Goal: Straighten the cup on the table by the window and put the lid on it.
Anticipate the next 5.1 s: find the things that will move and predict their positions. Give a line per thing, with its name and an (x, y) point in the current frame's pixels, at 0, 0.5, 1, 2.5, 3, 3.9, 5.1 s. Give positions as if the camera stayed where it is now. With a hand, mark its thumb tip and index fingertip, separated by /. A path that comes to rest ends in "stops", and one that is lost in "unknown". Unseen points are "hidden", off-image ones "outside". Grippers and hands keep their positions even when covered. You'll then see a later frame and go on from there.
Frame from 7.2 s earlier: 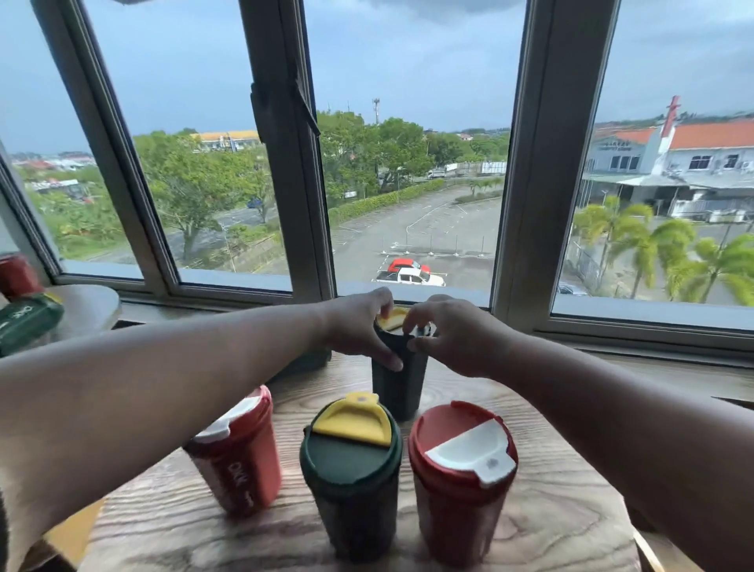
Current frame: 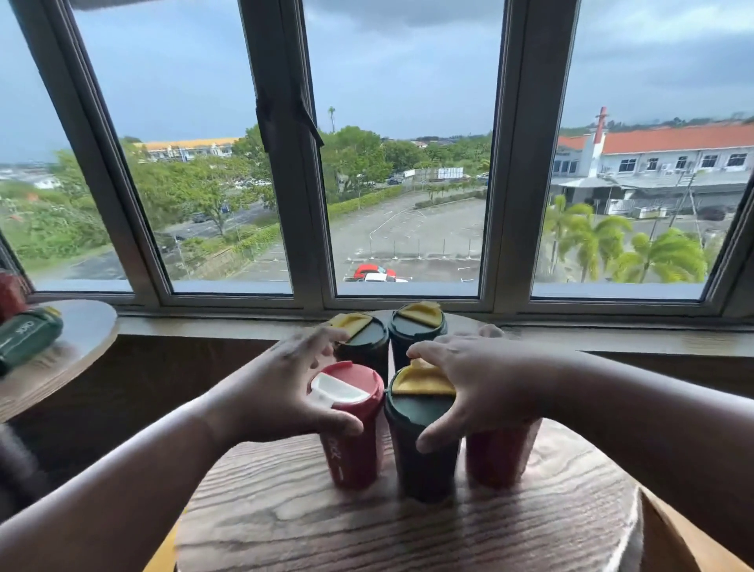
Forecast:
red cup with white flap: (350, 427) (359, 416) (358, 415) (400, 449) (400, 449) (400, 449) (364, 410)
green cup with yellow flap: (423, 434) (425, 432) (425, 432) (437, 423) (433, 427) (431, 420) (425, 425)
red cup with white flap: (501, 446) (501, 446) (501, 446) (478, 383) (478, 383) (483, 383) (466, 382)
left hand: (363, 432)/(359, 340) (360, 425)/(355, 348) (357, 419)/(358, 356) (476, 419)/(455, 332) (461, 422)/(457, 343) (480, 408)/(441, 327) (387, 415)/(365, 343)
right hand: (414, 447)/(406, 358) (416, 444)/(416, 374) (436, 417)/(420, 346) (502, 386)/(452, 330) (487, 385)/(455, 326) (491, 382)/(461, 331) (436, 427)/(415, 347)

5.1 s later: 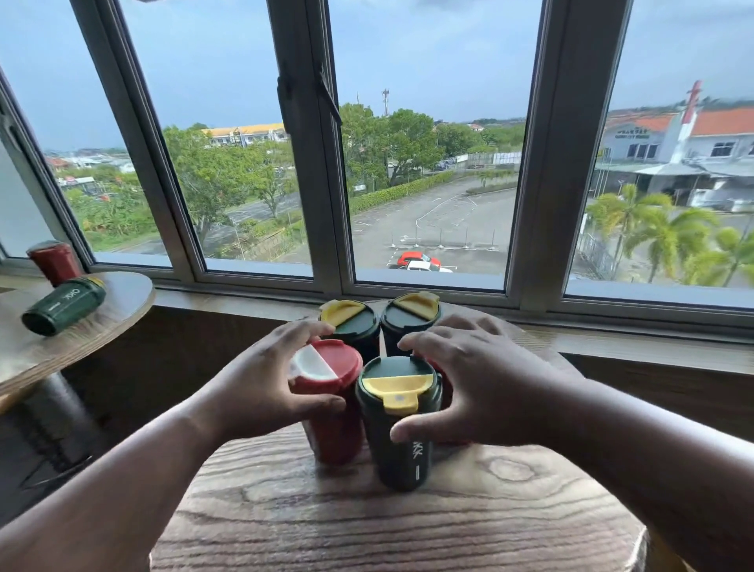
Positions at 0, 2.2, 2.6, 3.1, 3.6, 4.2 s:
red cup with white flap: (448, 395) (448, 395) (448, 395) (448, 395) (448, 395) (453, 379)
left hand: (349, 410)/(341, 332) (361, 308)/(370, 287) (367, 310)/(365, 296) (359, 313)/(360, 309) (360, 312)/(358, 303) (327, 392)/(316, 338)
right hand: (389, 431)/(392, 341) (456, 304)/(459, 305) (415, 300)/(420, 307) (418, 302)/(407, 297) (416, 301)/(416, 310) (461, 375)/(452, 317)

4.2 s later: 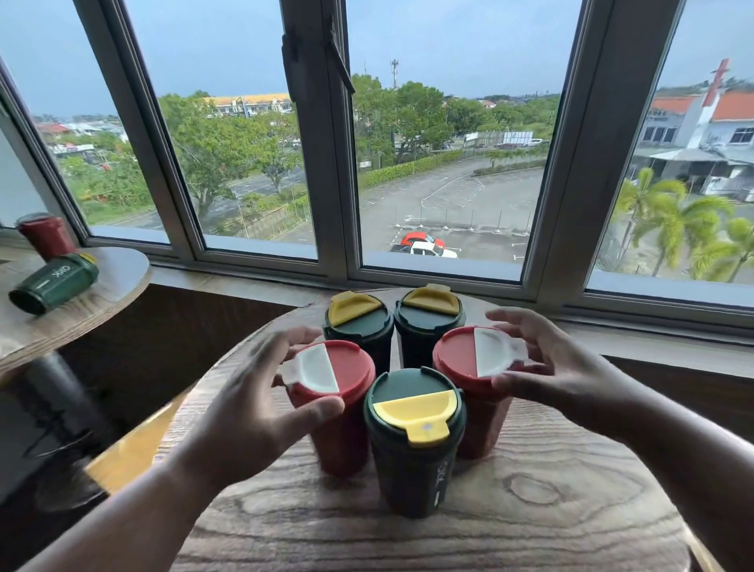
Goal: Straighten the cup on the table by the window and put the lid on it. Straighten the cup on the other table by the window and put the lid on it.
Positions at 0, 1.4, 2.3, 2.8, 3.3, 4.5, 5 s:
left hand: (335, 406)/(322, 339) (437, 479)/(424, 350) (364, 390)/(351, 345) (21, 412)/(38, 377) outside outside outside
right hand: (494, 394)/(479, 320) (490, 426)/(480, 329) (452, 326)/(447, 292) (148, 355)/(168, 310) outside outside outside

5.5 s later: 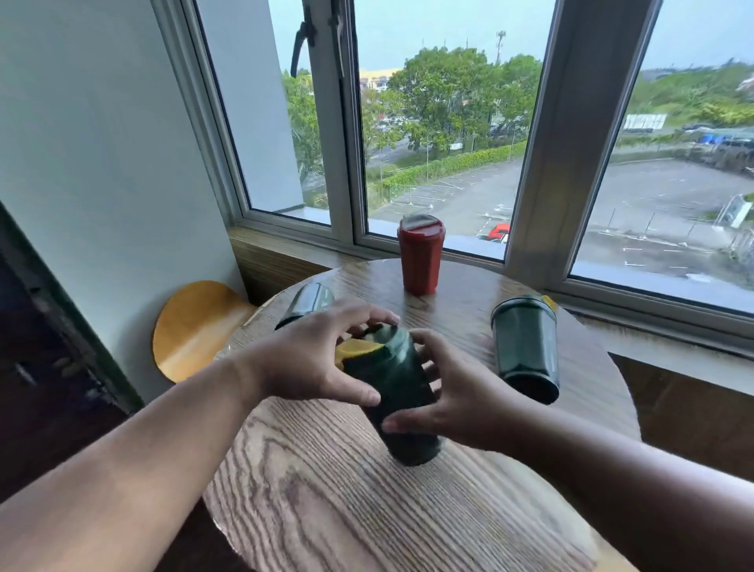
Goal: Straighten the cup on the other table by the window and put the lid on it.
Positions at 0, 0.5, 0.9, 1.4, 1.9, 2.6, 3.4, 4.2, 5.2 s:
green cup with yellow flap: (392, 394) (421, 398) (407, 392) (389, 388) stops
green cup with yellow flap: (306, 305) (306, 305) (306, 305) (306, 305) (310, 321) (363, 318) stops
green cup with yellow flap: (525, 347) (525, 347) (525, 347) (525, 347) (525, 347) (525, 347) (525, 347) (526, 344) (482, 355)
left hand: (382, 401)/(402, 321) (438, 418)/(442, 319) (402, 406)/(429, 308) (373, 391)/(409, 306) (310, 352)/(317, 300) (361, 269)/(362, 292) (429, 263)/(426, 257) (539, 335)/(530, 301) (495, 309)/(479, 292)
right hand: (382, 434)/(390, 343) (430, 428)/(418, 342) (411, 435)/(423, 341) (388, 415)/(404, 325) (376, 301)/(372, 304) (356, 272)/(374, 292) (457, 272)/(462, 270) (543, 314)/(550, 309) (505, 286)/(501, 292)

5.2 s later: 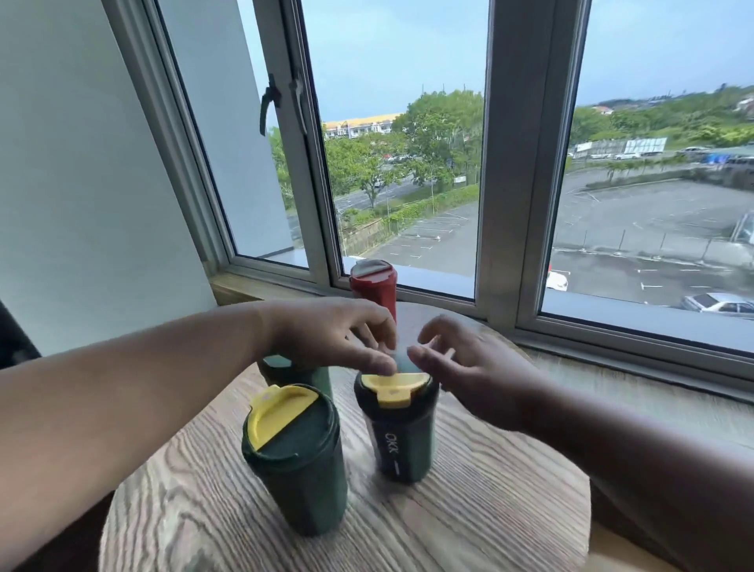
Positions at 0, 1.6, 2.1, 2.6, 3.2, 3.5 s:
green cup with yellow flap: (298, 460) (298, 460) (298, 460) (298, 460) (301, 459) (302, 444)
green cup with yellow flap: (297, 373) (297, 373) (301, 359) (294, 372) (289, 349) (289, 349)
red cup with white flap: (375, 289) (360, 360) (359, 357) (358, 355) (348, 353) (348, 353)
left hand: (401, 370)/(398, 349) (369, 361)/(371, 300) (306, 379)/(323, 313) (299, 381)/(323, 321) (295, 513)/(316, 388) (307, 493)/(304, 367)

